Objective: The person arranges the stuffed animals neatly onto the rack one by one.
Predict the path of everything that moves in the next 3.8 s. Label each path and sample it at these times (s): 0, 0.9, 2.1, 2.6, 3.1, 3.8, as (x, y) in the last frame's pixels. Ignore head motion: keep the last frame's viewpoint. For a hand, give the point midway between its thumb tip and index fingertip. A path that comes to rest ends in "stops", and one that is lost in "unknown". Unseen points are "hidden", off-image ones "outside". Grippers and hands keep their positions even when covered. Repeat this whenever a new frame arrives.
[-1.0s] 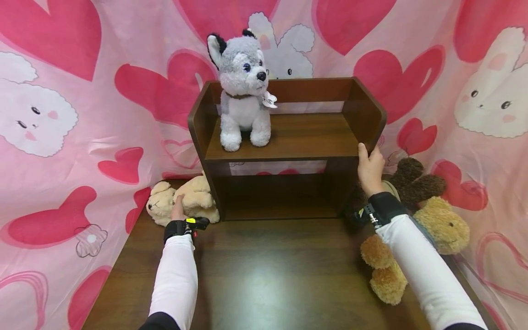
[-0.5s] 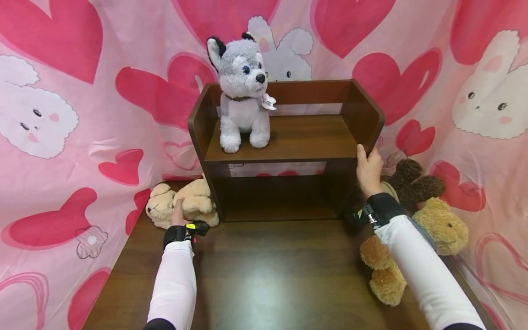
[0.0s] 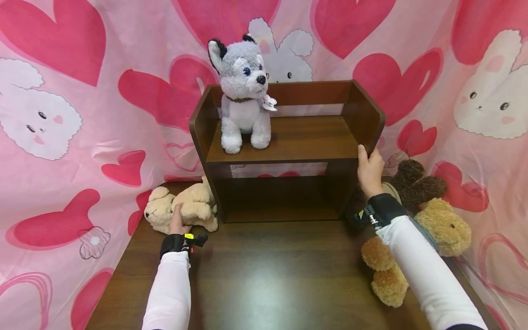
cream plush puppy: (182, 205) (177, 212) (169, 217) (165, 218) stops
left hand: (182, 206) (177, 210) (167, 216) (163, 221) stops

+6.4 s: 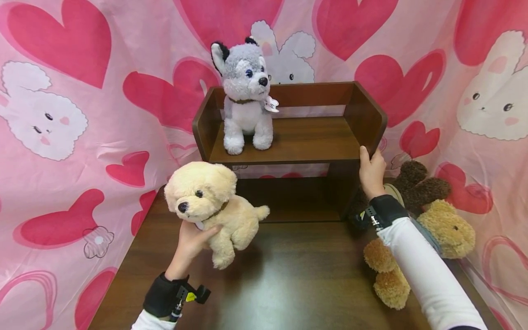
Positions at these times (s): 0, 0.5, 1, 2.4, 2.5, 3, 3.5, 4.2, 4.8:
cream plush puppy: (216, 209) (226, 204) (236, 198) (256, 180) (257, 179) (261, 174) (266, 166) (271, 153) (276, 137)
left hand: (211, 215) (221, 211) (233, 207) (255, 188) (256, 187) (262, 180) (269, 173) (271, 163) (277, 143)

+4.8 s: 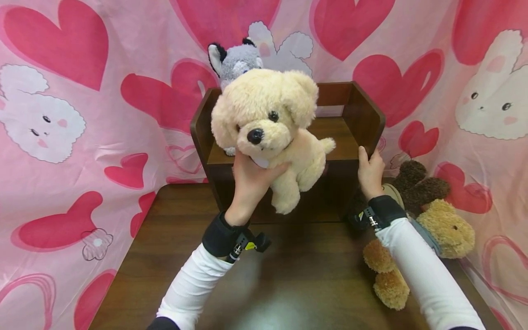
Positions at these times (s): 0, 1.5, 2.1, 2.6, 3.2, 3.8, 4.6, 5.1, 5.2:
cream plush puppy: (274, 138) (310, 111) (313, 108) (314, 103) (318, 105) (321, 99) (323, 94) stops
left hand: (274, 144) (308, 122) (309, 118) (315, 116) (315, 124) (314, 118) (314, 111) (312, 114) (312, 116)

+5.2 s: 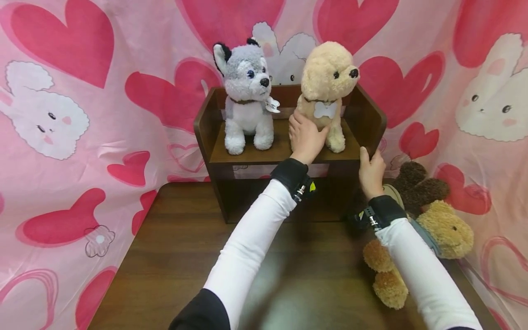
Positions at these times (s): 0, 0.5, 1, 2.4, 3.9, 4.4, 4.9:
left hand: (315, 116) (306, 133) (302, 142) (293, 190) (262, 199) (255, 189) (240, 184)

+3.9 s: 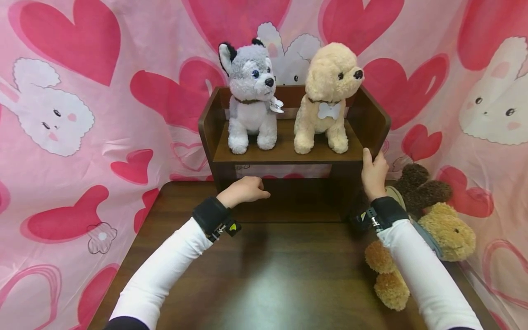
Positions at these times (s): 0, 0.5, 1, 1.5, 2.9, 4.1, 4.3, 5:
left hand: (264, 198) (258, 189) (243, 184) (230, 181) (210, 165) (207, 145) stops

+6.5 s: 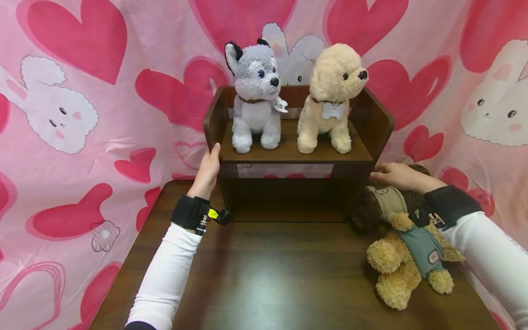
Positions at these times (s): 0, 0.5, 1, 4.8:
right hand: (373, 176) (376, 194) (387, 198) unknown

